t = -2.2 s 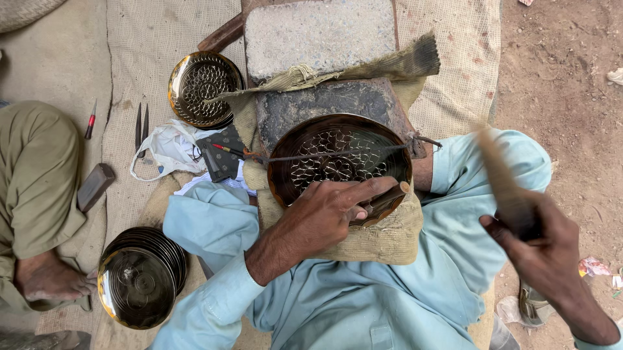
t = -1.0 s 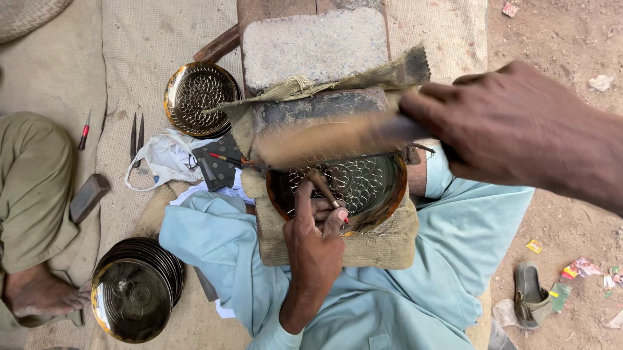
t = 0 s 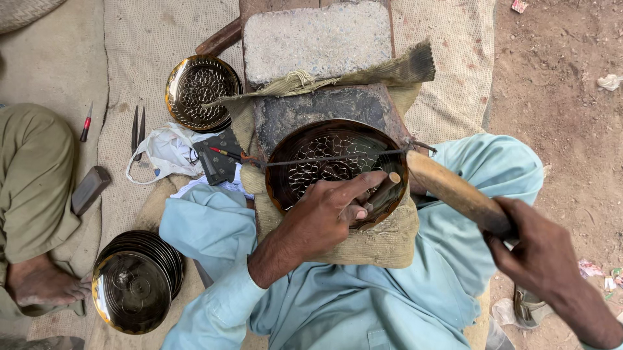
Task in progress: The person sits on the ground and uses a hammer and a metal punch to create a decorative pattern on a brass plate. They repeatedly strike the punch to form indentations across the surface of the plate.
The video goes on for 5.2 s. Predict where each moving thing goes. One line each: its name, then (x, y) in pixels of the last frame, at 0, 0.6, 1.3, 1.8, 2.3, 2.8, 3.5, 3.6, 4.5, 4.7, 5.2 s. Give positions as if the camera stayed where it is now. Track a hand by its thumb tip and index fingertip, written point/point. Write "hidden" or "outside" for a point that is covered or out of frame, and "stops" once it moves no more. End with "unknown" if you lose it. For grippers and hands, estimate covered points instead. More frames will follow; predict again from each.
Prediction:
wooden mallet stick: (472, 201) (461, 129) (354, 111) (457, 172) (506, 226) (518, 206) (418, 140) (392, 125) (470, 171) (474, 190) (561, 182)
small wooden-handled punch: (380, 191) (361, 183) (332, 190) (365, 193) (397, 213) (401, 211) (339, 198) (328, 193) (373, 192) (385, 193) (404, 202)
left hand: (366, 212)/(390, 176) (353, 210)/(358, 166) (350, 206)/(325, 170) (361, 210)/(365, 169) (372, 230)/(407, 198) (375, 223)/(413, 195) (352, 207)/(332, 182) (350, 205)/(321, 184) (367, 209)/(374, 166) (372, 213)/(393, 176) (384, 222)/(416, 188)
right hand: (483, 233)/(494, 206) (493, 166)/(484, 132) (450, 124)/(439, 102) (500, 190)/(500, 162) (478, 236)/(497, 215) (496, 211)/(519, 192) (475, 133)/(460, 102) (456, 114)/(444, 86) (516, 188)/(514, 157) (507, 208)/(510, 182) (494, 200)/(514, 189)

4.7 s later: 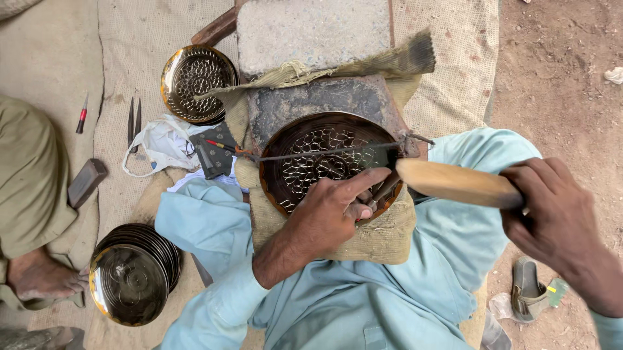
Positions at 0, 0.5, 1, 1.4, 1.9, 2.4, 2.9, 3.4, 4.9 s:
wooden mallet stick: (472, 187) (560, 179) (471, 121) (401, 56) (437, 103) (483, 186) (493, 186) (522, 102) (471, 149)
small wooden-handled punch: (384, 190) (402, 199) (365, 178) (331, 185) (355, 177) (389, 187) (398, 198) (376, 178) (378, 183)
left hand: (370, 210)/(392, 172) (382, 219)/(415, 185) (361, 202)/(365, 161) (354, 196)/(325, 176) (363, 197)/(352, 159) (376, 204)/(398, 165) (381, 211)/(419, 171) (370, 196)/(377, 157) (374, 199)/(384, 154)
right hand: (505, 205)/(509, 179) (492, 198)/(513, 186) (500, 159)/(505, 120) (460, 102)/(434, 56) (501, 128)/(491, 95) (516, 201)/(515, 173) (522, 180)/(533, 162) (496, 150)/(516, 112) (534, 167)/(526, 130)

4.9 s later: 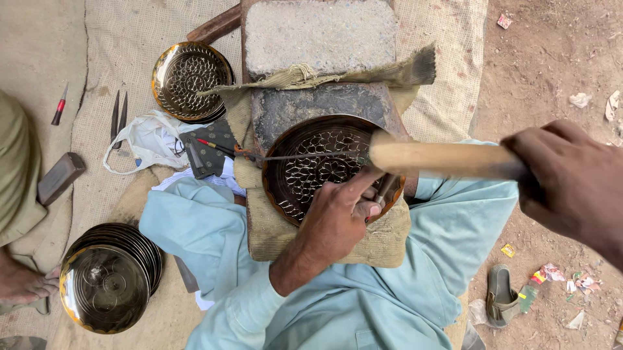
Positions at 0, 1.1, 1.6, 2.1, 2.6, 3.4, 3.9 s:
wooden mallet stick: (467, 161) (445, 163) (449, 210) (423, 191) (363, 123) (439, 189) (447, 216)
small wooden-handled punch: (384, 190) (259, 128) (381, 203) (350, 191) (313, 190) (366, 188) (380, 194)
dark patterned brass plate: (334, 171) (350, 176) (341, 166) stops
left hand: (378, 205)/(391, 161) (271, 158)/(248, 120) (357, 213)/(391, 185) (348, 204)/(374, 168) (333, 203)/(306, 178) (354, 204)/(372, 166) (363, 206)/(390, 175)
right hand: (526, 181)/(519, 146) (428, 209)/(447, 195) (437, 243)/(454, 220) (452, 220)/(456, 187) (434, 146)/(431, 120) (462, 225)/(466, 201) (449, 245)/(462, 223)

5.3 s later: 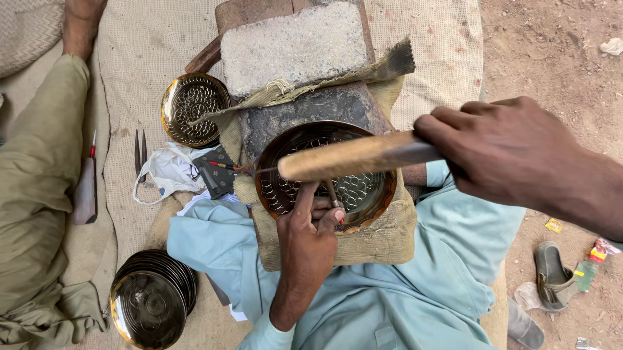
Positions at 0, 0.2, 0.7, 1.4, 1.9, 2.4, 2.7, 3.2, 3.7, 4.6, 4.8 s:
wooden mallet stick: (385, 153) (417, 170) (482, 206) (464, 159) (374, 139) (362, 144) (419, 146) (477, 205) (501, 157) (364, 134) (383, 133)
small wooden-handled punch: (332, 194) (348, 199) (377, 208) (363, 191) (311, 203) (329, 197) (347, 186) (375, 205) (372, 198) (322, 202) (331, 199)
left hand: (342, 209)/(322, 174) (347, 213)/(344, 170) (354, 225)/(382, 195) (354, 213)/(363, 175) (335, 212)/(308, 197) (343, 212)/(318, 178) (348, 214)/(341, 174) (357, 222)/(381, 188) (354, 214)/(374, 177) (340, 210)/(311, 190) (345, 210)/(323, 185)
right hand: (454, 156)/(439, 138) (465, 188)/(463, 163) (459, 236)/(471, 211) (457, 187)/(470, 159) (435, 135)/(419, 106) (428, 141)/(422, 119) (472, 180)/(477, 154) (472, 234)/(477, 205) (478, 197)/(494, 170) (406, 129)/(385, 104) (431, 127)/(409, 108)

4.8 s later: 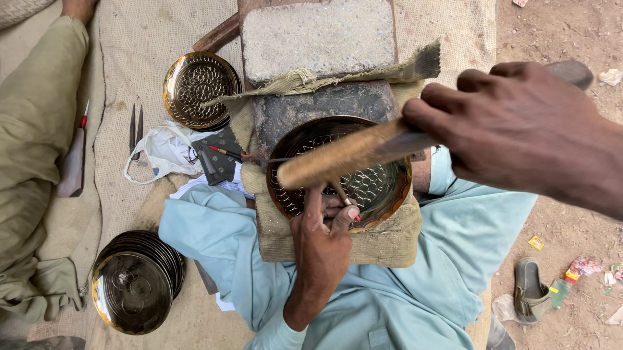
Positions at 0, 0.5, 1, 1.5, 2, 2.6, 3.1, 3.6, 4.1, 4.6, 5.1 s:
wooden mallet stick: (404, 134) (465, 151) (475, 218) (502, 201) (457, 121) (387, 101) (475, 161) (497, 183) (505, 146) (422, 110) (441, 115)
small wooden-handled punch: (343, 194) (375, 185) (398, 208) (409, 207) (356, 187) (342, 188) (379, 197) (408, 202) (386, 191) (336, 193) (354, 192)
left hand: (355, 207)/(335, 179) (367, 210)/(372, 168) (375, 220)/(411, 188) (371, 216)/(419, 190) (362, 207)/(356, 171) (361, 207)/(338, 175) (374, 211)/(380, 172) (387, 217)/(421, 187) (375, 207)/(390, 172) (361, 203)/(337, 189) (367, 205)/(349, 175)
right hand: (454, 134)/(433, 113) (484, 193)/(486, 164) (488, 238)/(498, 217) (500, 208)/(516, 186) (490, 166)/(492, 124) (478, 115)/(454, 85) (527, 174)/(521, 140) (524, 196)/(536, 177) (530, 169)/(522, 132) (485, 106)/(448, 68) (492, 120)/(462, 85)

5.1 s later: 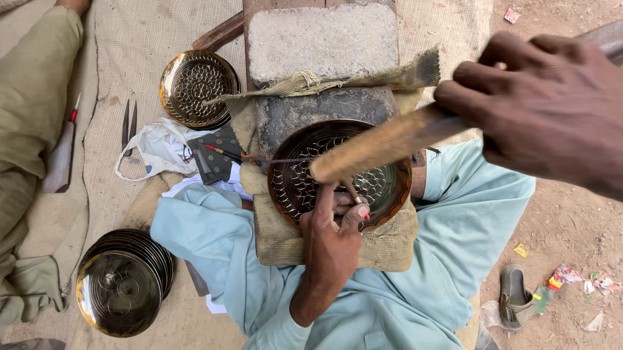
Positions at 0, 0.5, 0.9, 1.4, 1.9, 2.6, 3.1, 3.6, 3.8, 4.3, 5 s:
wooden mallet stick: (438, 121) (508, 157) (499, 188) (545, 172) (447, 132) (437, 112) (502, 152) (480, 177) (465, 182) (454, 192) (461, 245)
small wooden-handled punch: (352, 192) (384, 190) (405, 199) (413, 200) (354, 190) (362, 181) (392, 189) (260, 197) (245, 176) (288, 166) (377, 213)
left hand: (365, 206)/(348, 176) (376, 210)/(386, 174) (388, 216)/(418, 184) (387, 214)/(425, 182) (365, 201)/(350, 177) (372, 201)/(359, 168) (379, 210)/(394, 175) (281, 221)/(256, 192) (264, 199)/(240, 169) (303, 194)/(293, 157) (352, 226)/(390, 200)
right hand: (486, 127)/(459, 93) (528, 189)/(522, 153) (515, 207)/(528, 180) (514, 194)/(547, 167) (522, 142)/(488, 105) (498, 126)/(479, 90) (510, 178)/(529, 146) (463, 211)/(487, 190) (448, 215)/(468, 194) (435, 228)/(456, 202) (437, 256)/(457, 235)

